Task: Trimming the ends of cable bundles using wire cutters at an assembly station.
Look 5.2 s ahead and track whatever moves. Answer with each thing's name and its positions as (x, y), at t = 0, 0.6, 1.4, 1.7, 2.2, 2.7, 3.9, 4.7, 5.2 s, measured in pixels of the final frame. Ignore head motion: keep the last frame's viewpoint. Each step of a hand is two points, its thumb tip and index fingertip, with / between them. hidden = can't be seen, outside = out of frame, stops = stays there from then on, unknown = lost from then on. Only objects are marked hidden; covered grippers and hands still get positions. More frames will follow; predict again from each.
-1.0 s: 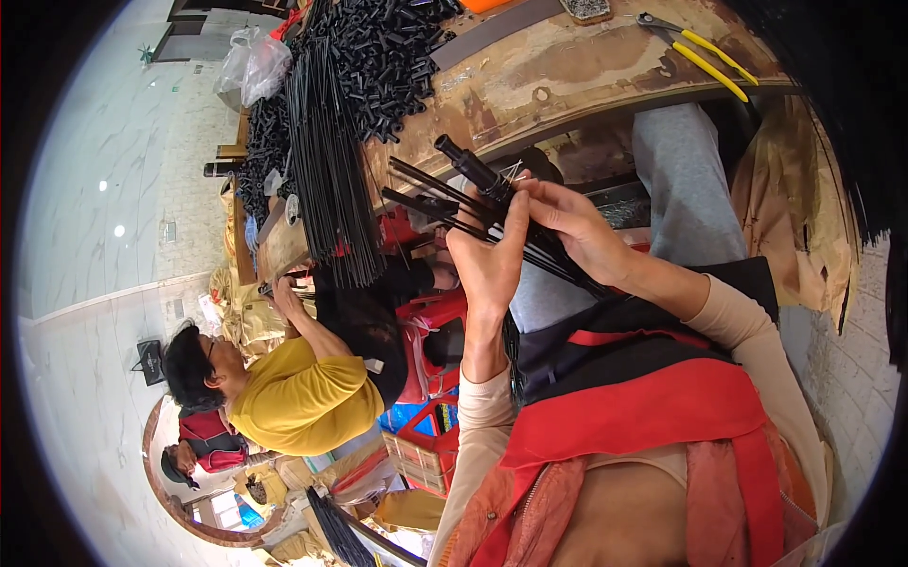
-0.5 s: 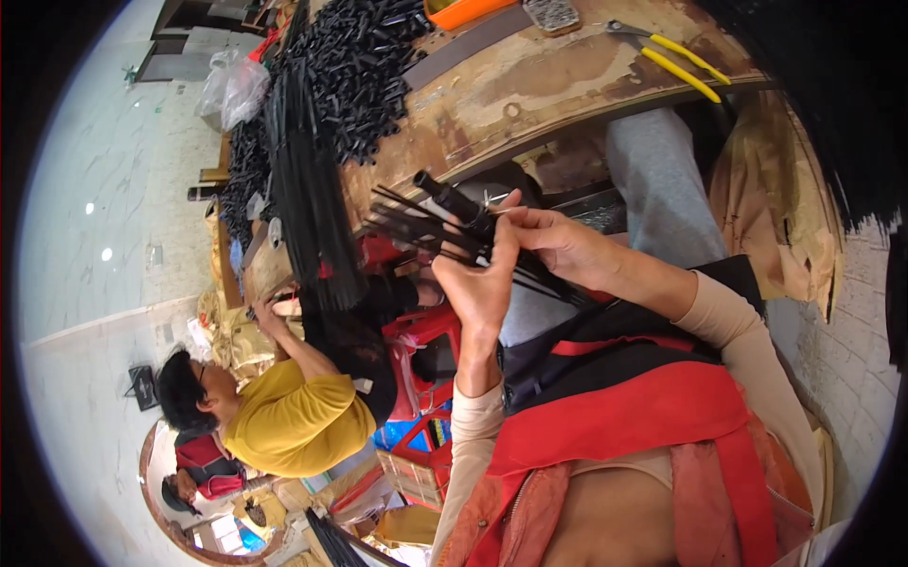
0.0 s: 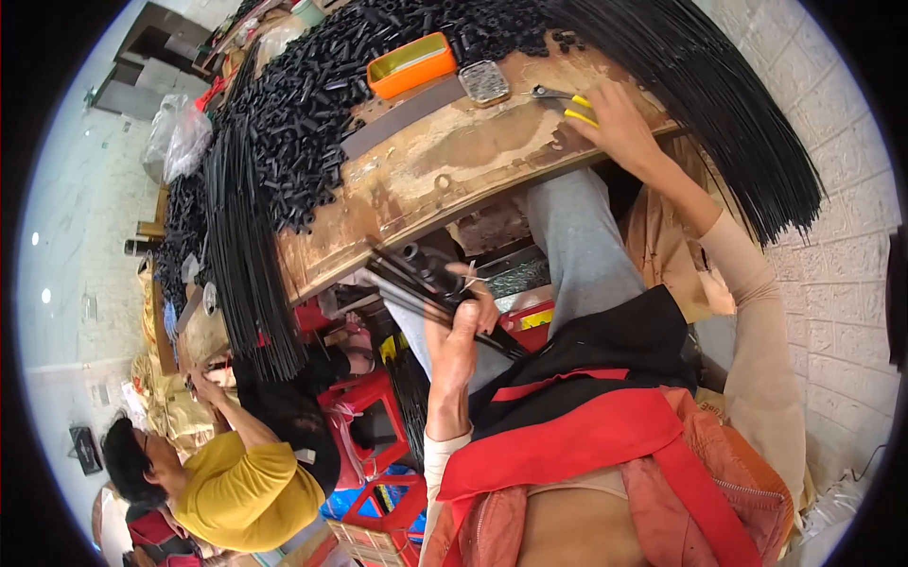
black umbrella rib bundle with plastic hub: (437, 295) (428, 286) (444, 295) (446, 290) (440, 297) (436, 288) (477, 305) (444, 278) (443, 281)
yellow-handled wire cutters: (576, 106) (526, 279) (541, 301) (547, 311) (533, 313) (518, 296) (515, 265) (520, 259) (502, 273)
left hand: (478, 301)/(472, 272) (465, 298)/(469, 252) (492, 304)/(493, 259) (483, 307)/(496, 260) (470, 314)/(488, 292) (477, 289)/(482, 298) (509, 325)/(506, 317) (480, 282)/(476, 281) (480, 286)/(475, 280)
right hand: (583, 116)/(589, 93) (558, 272)/(502, 249) (572, 325)/(561, 280) (581, 334)/(575, 305) (536, 280)/(589, 334) (528, 288)/(580, 289) (546, 234)/(500, 241) (566, 233)/(499, 216) (553, 232)/(481, 220)

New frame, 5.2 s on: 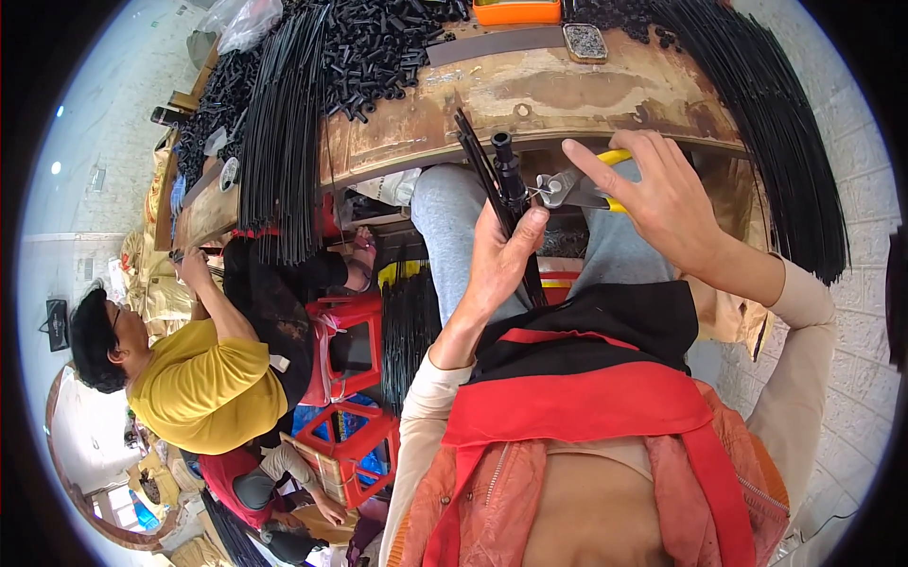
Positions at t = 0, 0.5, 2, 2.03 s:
black umbrella rib bundle with plastic hub: (505, 197) (508, 203) (487, 193) (488, 193)
yellow-handled wire cutters: (603, 184) (615, 223) (586, 198) (587, 199)
left hand: (542, 212)/(536, 207) (541, 222)/(535, 229) (520, 205)/(522, 209) (522, 205)/(521, 208)
right hand: (626, 185)/(574, 144) (621, 249)/(579, 189) (602, 229)/(581, 177) (602, 231)/(583, 180)

